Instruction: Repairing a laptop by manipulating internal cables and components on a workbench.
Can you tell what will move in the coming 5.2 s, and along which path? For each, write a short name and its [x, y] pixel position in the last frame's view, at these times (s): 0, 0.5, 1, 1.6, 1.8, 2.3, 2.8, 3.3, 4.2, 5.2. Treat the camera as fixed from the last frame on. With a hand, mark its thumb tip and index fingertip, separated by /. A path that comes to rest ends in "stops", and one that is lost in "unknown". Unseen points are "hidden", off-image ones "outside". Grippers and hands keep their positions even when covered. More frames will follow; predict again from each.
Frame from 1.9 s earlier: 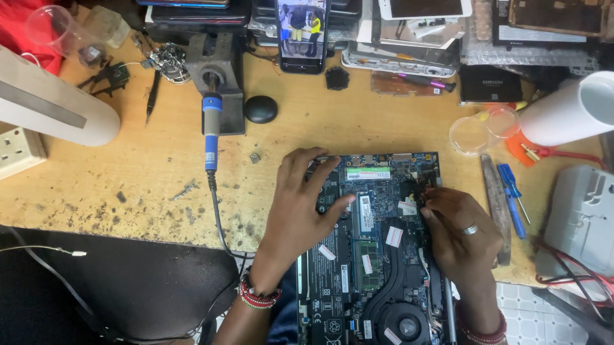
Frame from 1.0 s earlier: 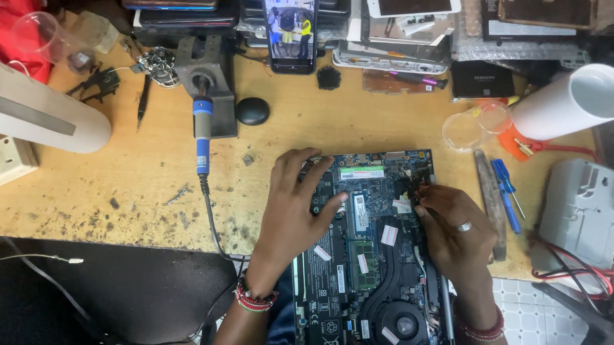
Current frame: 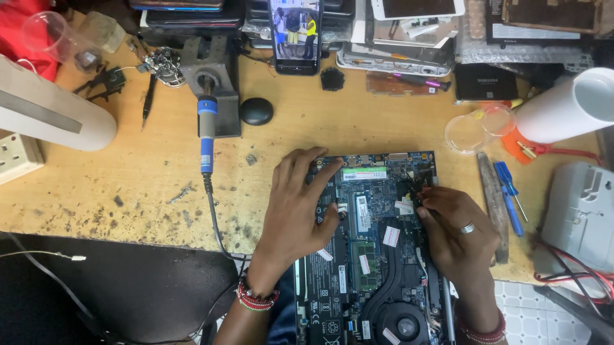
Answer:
left hand: [333, 206]/[339, 162] [336, 209]/[341, 162] [343, 204]/[341, 161] [347, 204]/[341, 162] [347, 203]/[340, 162] [347, 202]/[341, 161] [343, 202]/[342, 162] [341, 203]/[342, 162] [347, 200]/[342, 162] [344, 196]/[342, 162]

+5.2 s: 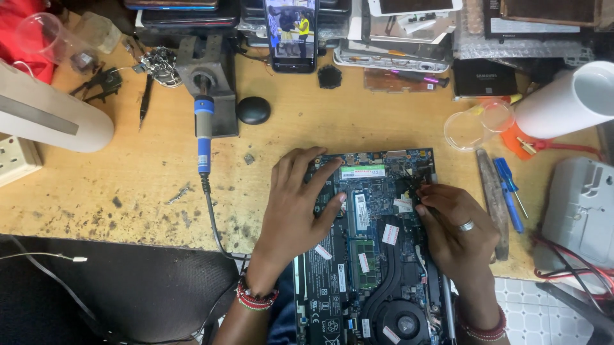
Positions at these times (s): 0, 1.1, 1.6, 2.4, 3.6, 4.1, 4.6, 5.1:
black tweezers: [417, 191] [417, 191] [417, 191] [418, 191] [420, 192] [421, 193] [424, 193] [465, 203]
right hand: [418, 209]/[424, 202] [418, 210]/[423, 201] [418, 209]/[424, 203] [418, 207]/[422, 202] [422, 207]/[418, 201] [424, 207]/[416, 202] [427, 207]/[420, 199] [452, 199]/[466, 192]

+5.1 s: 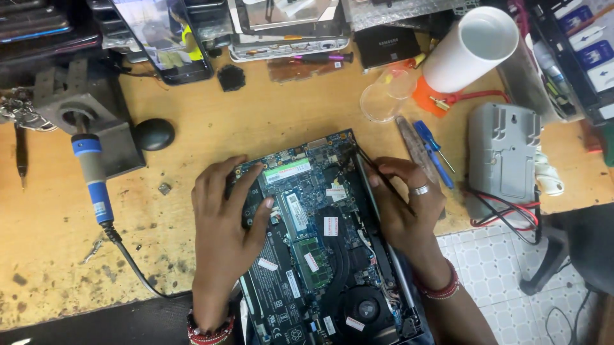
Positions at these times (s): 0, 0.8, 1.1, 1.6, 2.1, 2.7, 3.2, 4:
black tweezers: [383, 178] [365, 168] [355, 165] [353, 165] [350, 170] [344, 170] [345, 170] [382, 163]
right hand: [372, 177]/[381, 168] [365, 178]/[366, 169] [357, 181]/[353, 167] [357, 180]/[354, 167] [354, 185]/[351, 174] [349, 186]/[345, 176] [350, 187]/[348, 177] [382, 178]/[391, 172]

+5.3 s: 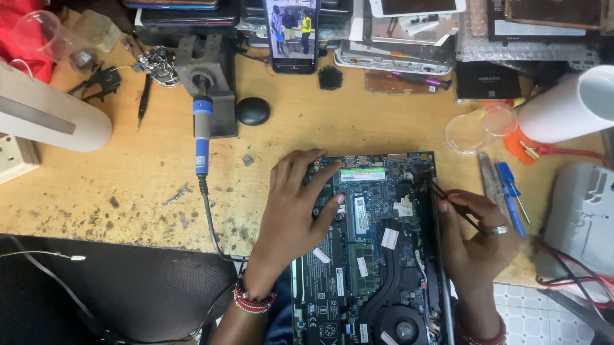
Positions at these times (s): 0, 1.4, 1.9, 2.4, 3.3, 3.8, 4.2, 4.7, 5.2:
black tweezers: [455, 205] [454, 205] [445, 202] [450, 201] [448, 200] [447, 200] [447, 199] [441, 194] [441, 193]
right hand: [445, 203]/[457, 199] [443, 201]/[454, 198] [442, 202]/[452, 197] [443, 201]/[451, 196] [441, 200]/[445, 194] stops

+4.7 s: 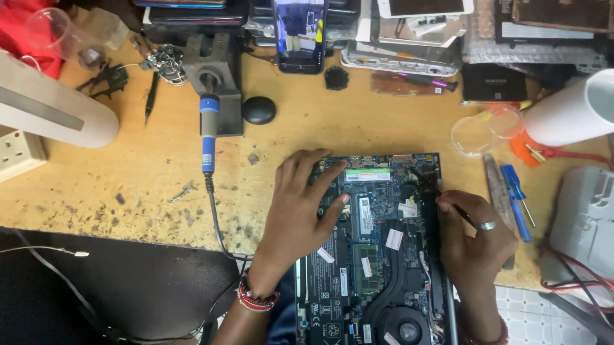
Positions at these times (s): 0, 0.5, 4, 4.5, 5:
left hand: [346, 198]/[344, 164] [344, 195]/[343, 163] [351, 189]/[351, 158] [353, 189]/[355, 157] [351, 186]/[353, 153]

